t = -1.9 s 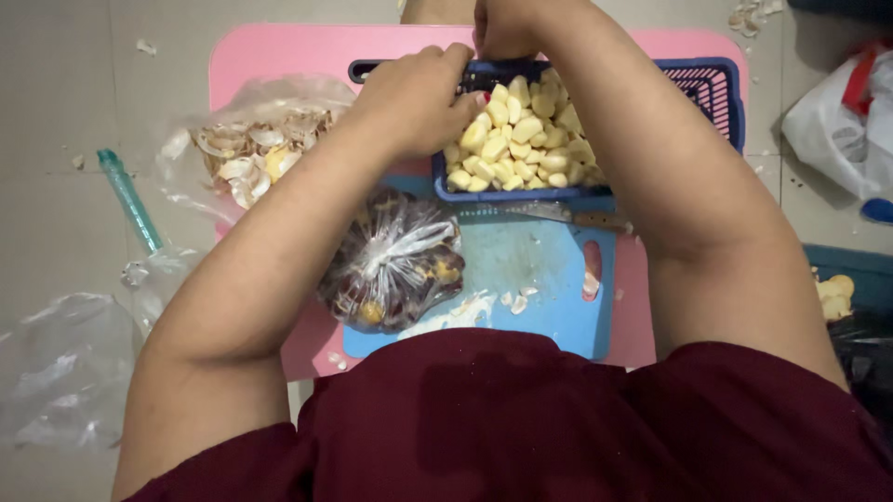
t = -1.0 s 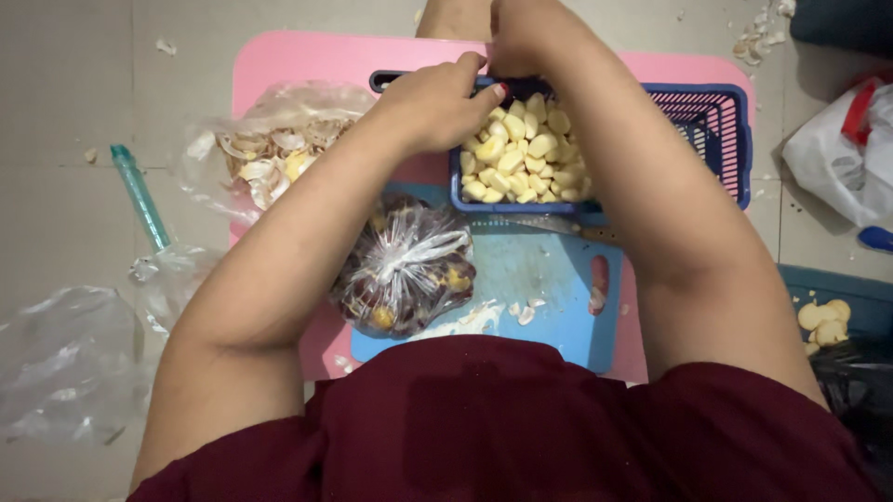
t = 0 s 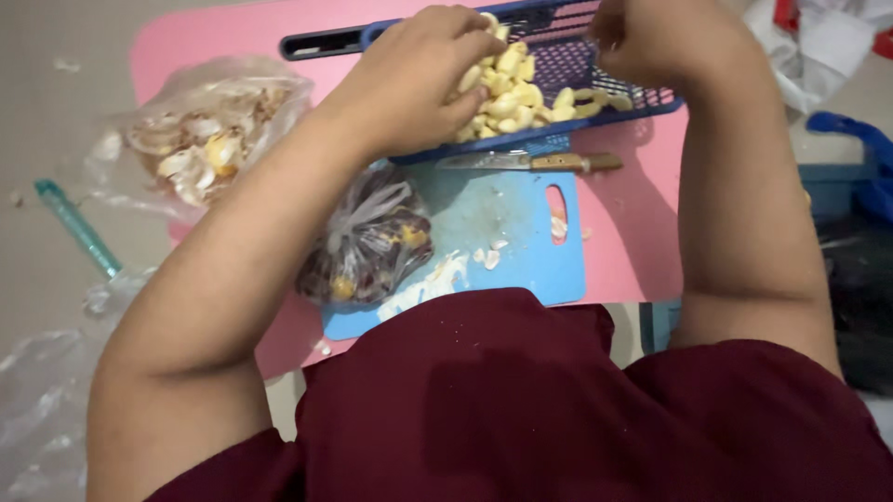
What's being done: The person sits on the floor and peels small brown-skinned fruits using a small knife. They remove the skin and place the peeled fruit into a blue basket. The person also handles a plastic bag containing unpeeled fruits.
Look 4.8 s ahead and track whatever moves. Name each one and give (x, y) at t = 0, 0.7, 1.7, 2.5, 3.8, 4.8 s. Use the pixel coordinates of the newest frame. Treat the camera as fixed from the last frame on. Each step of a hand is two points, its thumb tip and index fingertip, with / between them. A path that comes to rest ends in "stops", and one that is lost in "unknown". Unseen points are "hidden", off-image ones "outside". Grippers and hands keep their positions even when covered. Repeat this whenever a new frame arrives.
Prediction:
blue plastic basket: (537, 77) (523, 78) (519, 87) (498, 95) (503, 94) (503, 116)
handful of peeled garlic cloves: (586, 103) (587, 102) hidden (488, 40) hidden hidden
left hand: (477, 93)/(497, 46) (536, 159)/(550, 113) (561, 130)/(542, 119) (456, 20)/(453, 15) (424, 77)/(401, 25) (465, 197)/(472, 168)
right hand: (603, 60)/(597, 32) (574, 125)/(580, 96) (553, 115)/(562, 94) (486, 75)/(492, 56) unknown

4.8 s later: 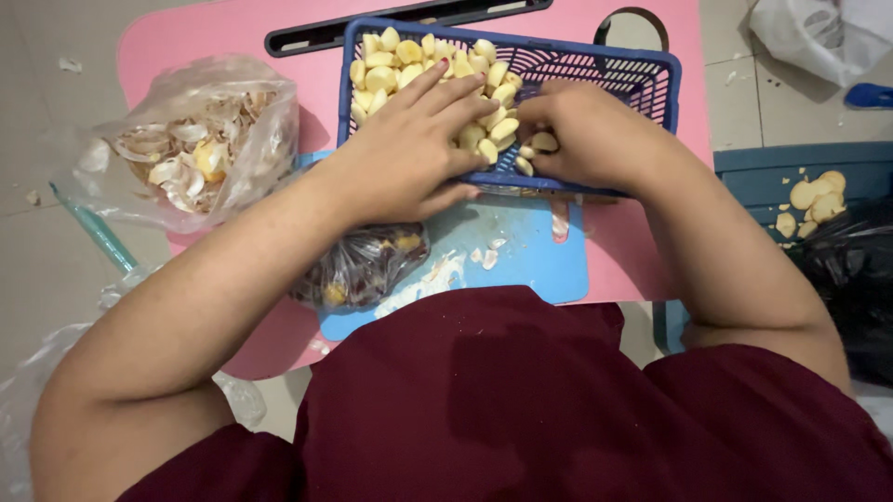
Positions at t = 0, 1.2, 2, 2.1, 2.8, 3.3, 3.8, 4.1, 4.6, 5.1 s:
blue plastic basket: (509, 109) (544, 129) (523, 112) (521, 112) (531, 110) (525, 109) (518, 107) (515, 108) (503, 126) (515, 144)
plastic bag of brown fruits: (363, 259) (363, 259) (363, 259) (363, 259) (363, 259) (363, 259) (363, 259) (363, 259) (366, 267) (323, 264)
left hand: (470, 196)/(477, 166) (433, 121)/(448, 93) (520, 210)/(512, 166) (520, 214)/(510, 172) (485, 199)/(491, 155) (460, 185)/(479, 152) (423, 185)/(434, 131) (424, 191)/(433, 142) (368, 243)/(365, 190) (307, 288)/(280, 258)
right hand: (540, 159)/(529, 136) (497, 138)/(481, 111) (583, 164)/(573, 148) (583, 160)/(575, 143) (572, 143)/(572, 111) (548, 161)/(550, 137) (525, 106)/(518, 83) (453, 100)/(451, 65) (492, 206)/(487, 173) (526, 199)/(517, 193)

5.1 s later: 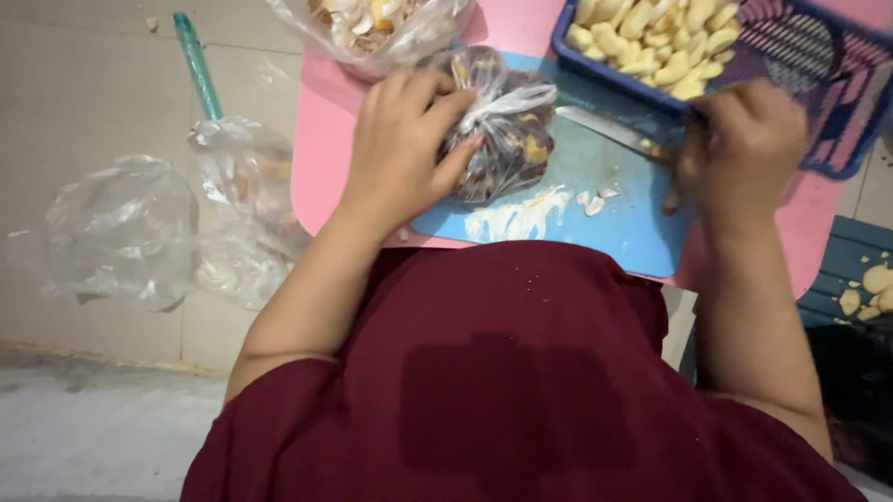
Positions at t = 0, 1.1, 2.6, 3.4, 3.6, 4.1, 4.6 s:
blue plastic basket: (726, 67) (684, 90) stops
plastic bag of brown fruits: (488, 128) (506, 168) (527, 187) (528, 184) (522, 187) stops
left hand: (476, 142)/(468, 99) (503, 167)/(504, 152) (525, 192)/(523, 176) (499, 185)/(517, 173) (505, 196)/(508, 183) (505, 186)/(501, 177) (511, 213)/(516, 176)
right hand: (702, 134)/(701, 122) (523, 164)/(524, 143) (571, 150)/(599, 121) (622, 145)/(640, 122) (565, 172)/(569, 167) (513, 206)/(527, 187) (555, 174)/(562, 172)

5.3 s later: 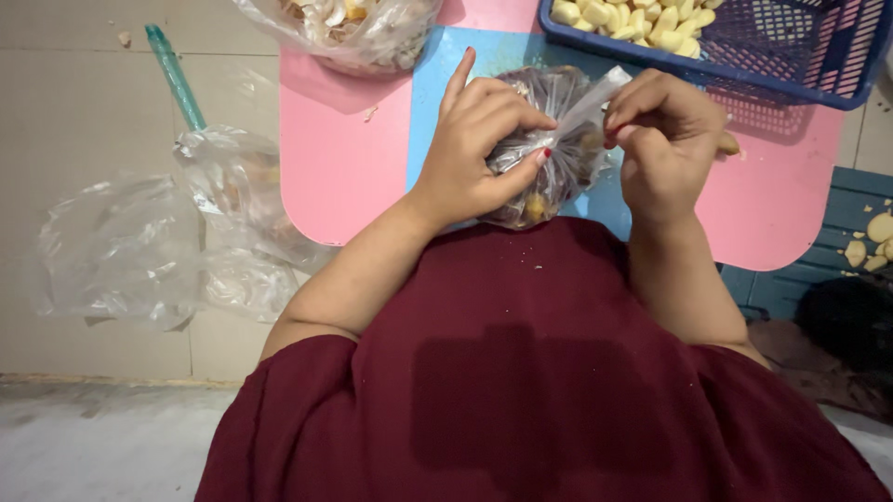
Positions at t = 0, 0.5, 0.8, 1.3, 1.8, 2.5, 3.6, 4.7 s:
plastic bag of brown fruits: (544, 146) (543, 145) (542, 145) (535, 145) (536, 143) (541, 139) (534, 140) (537, 129)
left hand: (538, 157)/(545, 129) (543, 160)/(550, 125) (553, 154)/(550, 133) (525, 137)/(535, 131) (520, 136)/(538, 135) (535, 145)/(540, 75) (504, 145)/(495, 126) (560, 195)/(598, 164)
right hand: (632, 132)/(621, 132) (636, 94)/(655, 76) (615, 87)/(624, 80) (565, 147)/(559, 124) (560, 140)/(558, 130) (602, 121)/(635, 42) (581, 137)/(588, 134) (708, 119)/(747, 80)

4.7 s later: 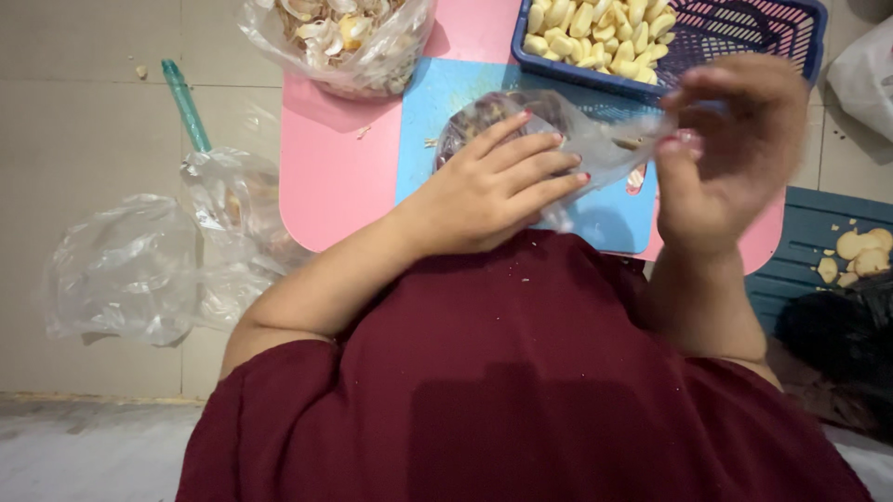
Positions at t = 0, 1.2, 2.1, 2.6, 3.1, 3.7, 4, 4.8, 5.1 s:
plastic bag of brown fruits: (513, 146) (521, 166) (521, 168) (522, 163) (506, 166) stops
small wooden-handled knife: (631, 142) (631, 142) (631, 142) (646, 122) (658, 160) (551, 134) (531, 128) (489, 175) (498, 156)
small brown-skinned fruit: hidden hidden hidden hidden (493, 139) (492, 142) (477, 147) stops
left hand: (536, 207)/(569, 178) (488, 231)/(491, 88) (461, 223)/(474, 119) (500, 191)/(507, 152) (502, 162)/(502, 121) (484, 171)/(490, 108) (475, 172)/(477, 115) (482, 171)/(477, 123) (491, 175)/(484, 121)
right hand: (664, 134)/(693, 100) (565, 241)/(532, 102) (581, 217)/(566, 121) (650, 137)/(652, 113) (667, 182)/(684, 166) (557, 183)/(586, 114) (542, 183)/(576, 109) (523, 207)/(507, 151) (530, 196)/(515, 151)

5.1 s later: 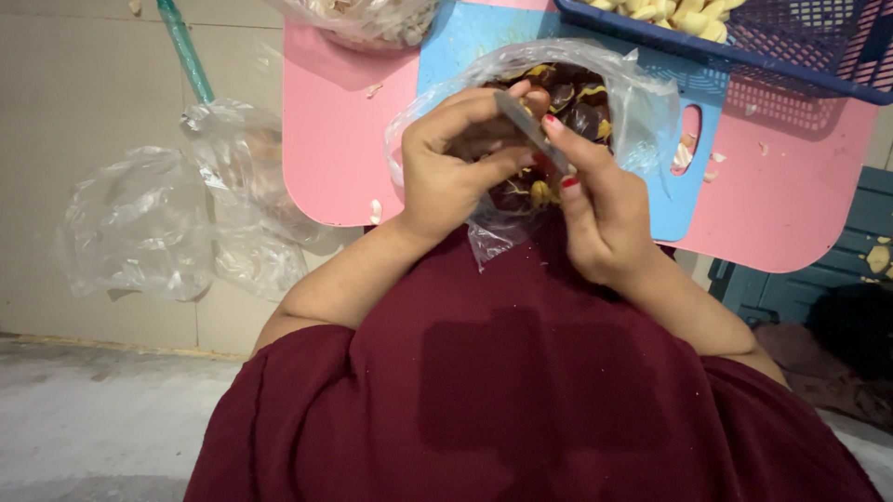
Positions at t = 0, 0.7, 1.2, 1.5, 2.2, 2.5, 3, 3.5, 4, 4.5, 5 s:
small wooden-handled knife: (539, 137) (531, 161) (534, 123) (535, 150) (564, 148) (574, 142) (529, 152) (527, 129) (533, 145) (517, 133) (541, 113)
small brown-skinned fruit: (513, 125) (523, 122) (526, 129) (529, 117) (534, 119) (530, 113) (534, 127) (529, 126) (529, 114) (523, 111) (528, 133)
left hand: (526, 152)/(522, 91) (517, 153)/(520, 93) (523, 155)/(523, 88) (526, 155)/(525, 90) (527, 152)/(529, 89) (517, 141)/(528, 74) (525, 163)/(534, 104) (528, 155)/(535, 97) (514, 145)/(523, 79) (509, 138)/(519, 85) (520, 147)/(533, 98)
right hand: (568, 177)/(556, 127) (565, 192)/(558, 122) (567, 168)/(558, 118) (571, 180)/(565, 115) (578, 163)/(563, 119) (585, 163)/(578, 104) (565, 183)/(552, 120) (561, 165)/(550, 122) (569, 174)/(576, 104) (550, 168)/(551, 110) (566, 159)/(564, 116)

